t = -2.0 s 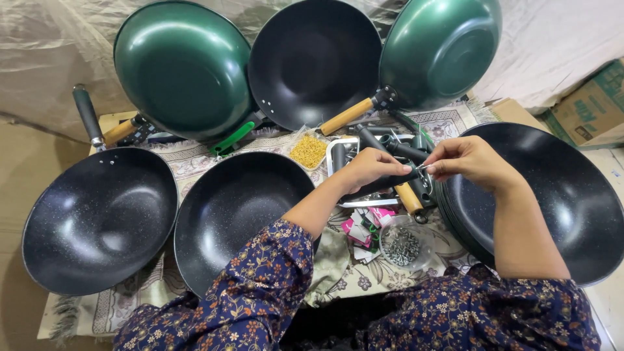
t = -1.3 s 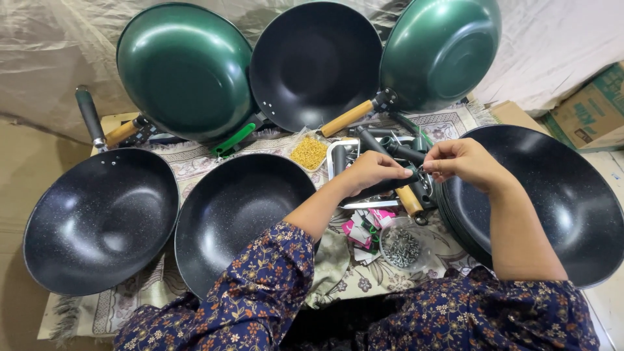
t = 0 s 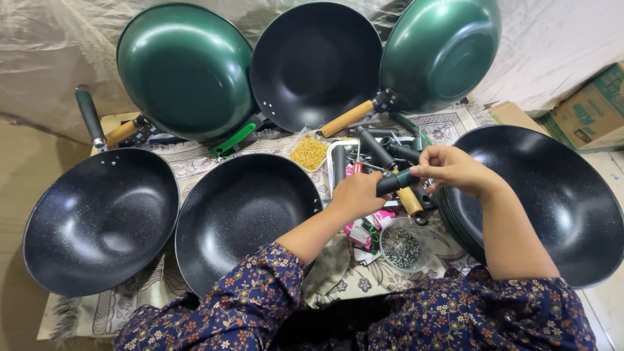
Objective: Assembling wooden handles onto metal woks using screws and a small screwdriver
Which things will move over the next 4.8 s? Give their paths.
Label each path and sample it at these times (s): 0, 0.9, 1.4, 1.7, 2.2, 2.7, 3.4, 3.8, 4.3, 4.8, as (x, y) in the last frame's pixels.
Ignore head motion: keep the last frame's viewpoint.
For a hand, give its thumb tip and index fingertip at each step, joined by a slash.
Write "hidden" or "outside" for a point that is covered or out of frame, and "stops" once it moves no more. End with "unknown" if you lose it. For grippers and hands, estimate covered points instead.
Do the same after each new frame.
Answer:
left hand: (389, 200)/(380, 187) (341, 212)/(344, 186) (334, 214)/(348, 192) (335, 217)/(348, 194) (348, 216)/(349, 193) (335, 214)/(351, 190) (333, 203)/(347, 187) (352, 211)/(347, 194) (350, 206)/(349, 189) (400, 199)/(391, 163)
right hand: (410, 173)/(420, 174) (412, 178)/(422, 166) (414, 188)/(406, 164) (410, 174)/(406, 174) (412, 192)/(412, 179) (413, 197)/(405, 167) (400, 189)/(404, 179) (416, 194)/(409, 171) (420, 174)/(418, 173) (418, 168)/(418, 168)

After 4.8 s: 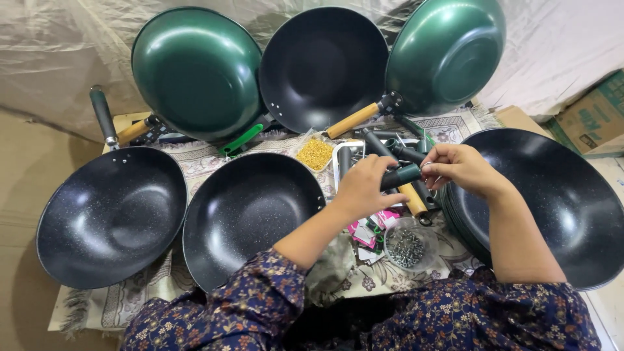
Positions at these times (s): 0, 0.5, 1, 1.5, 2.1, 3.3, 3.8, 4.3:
left hand: (405, 199)/(396, 164) (414, 186)/(398, 169) (409, 189)/(395, 174) (409, 191)/(394, 173) (409, 192)/(394, 173) (376, 205)/(372, 187) (373, 207)/(370, 192) (359, 199)/(358, 193)
right hand: (423, 169)/(423, 169) (424, 167)/(425, 168) (426, 164)/(427, 166) (424, 163)/(427, 166) (418, 155)/(426, 171) (425, 173)/(427, 173) (415, 200)/(410, 176) (416, 198)/(406, 178)

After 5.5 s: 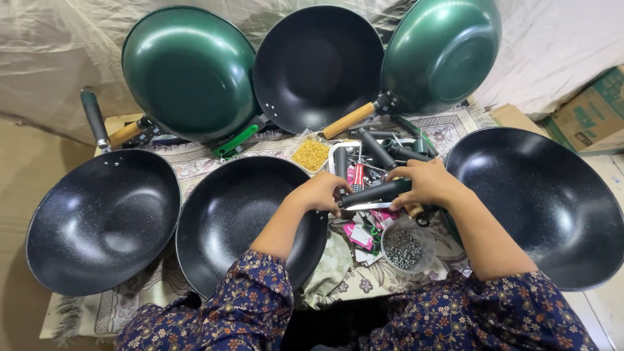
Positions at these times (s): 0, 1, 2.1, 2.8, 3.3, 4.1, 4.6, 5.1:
left hand: (340, 218)/(352, 193) (355, 216)/(358, 188) (409, 189)/(395, 178) (412, 189)/(398, 176) (414, 186)/(399, 178) (410, 175)/(396, 182) (412, 179)/(396, 186) (411, 184)/(396, 187)
right hand: (394, 209)/(392, 180) (421, 183)/(409, 171) (420, 174)/(418, 165) (416, 167)/(429, 186) (420, 162)/(430, 182) (429, 171)/(424, 169) (423, 180)/(414, 155) (418, 180)/(418, 179)

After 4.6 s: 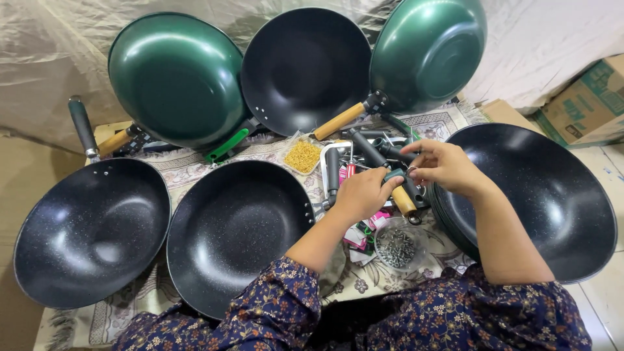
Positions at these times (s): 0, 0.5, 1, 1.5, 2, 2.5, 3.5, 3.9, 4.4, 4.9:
right hand: (413, 178)/(403, 153) (408, 178)/(408, 176) (419, 182)/(418, 171) (417, 179)/(417, 170) (430, 168)/(432, 160) (411, 180)/(410, 172) (414, 179)/(412, 173) (415, 185)/(415, 177) (414, 179)/(412, 173) (415, 184)/(410, 171)

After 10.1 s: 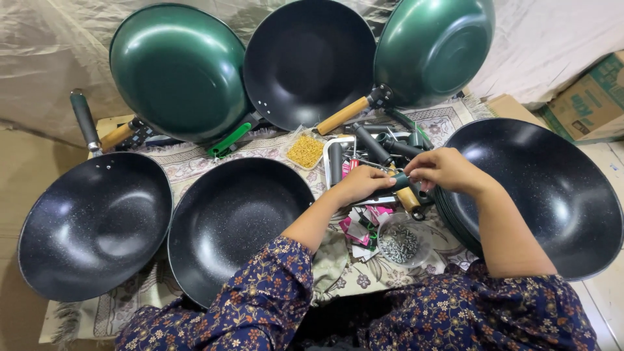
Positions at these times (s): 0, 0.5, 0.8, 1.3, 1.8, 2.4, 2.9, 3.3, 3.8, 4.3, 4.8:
left hand: (396, 184)/(394, 182) (345, 214)/(338, 197) (330, 217)/(320, 208) (337, 213)/(330, 199) (335, 214)/(330, 200) (393, 202)/(384, 172) (405, 189)/(386, 183) stops
right hand: (412, 175)/(406, 173) (411, 182)/(399, 173) (406, 187)/(399, 175) (392, 201)/(382, 182) (399, 205)/(384, 186) (405, 190)/(389, 165) (418, 175)/(399, 159) (412, 172)/(408, 168) (417, 187)/(410, 174) (417, 173)/(411, 173) (409, 197)/(404, 165)

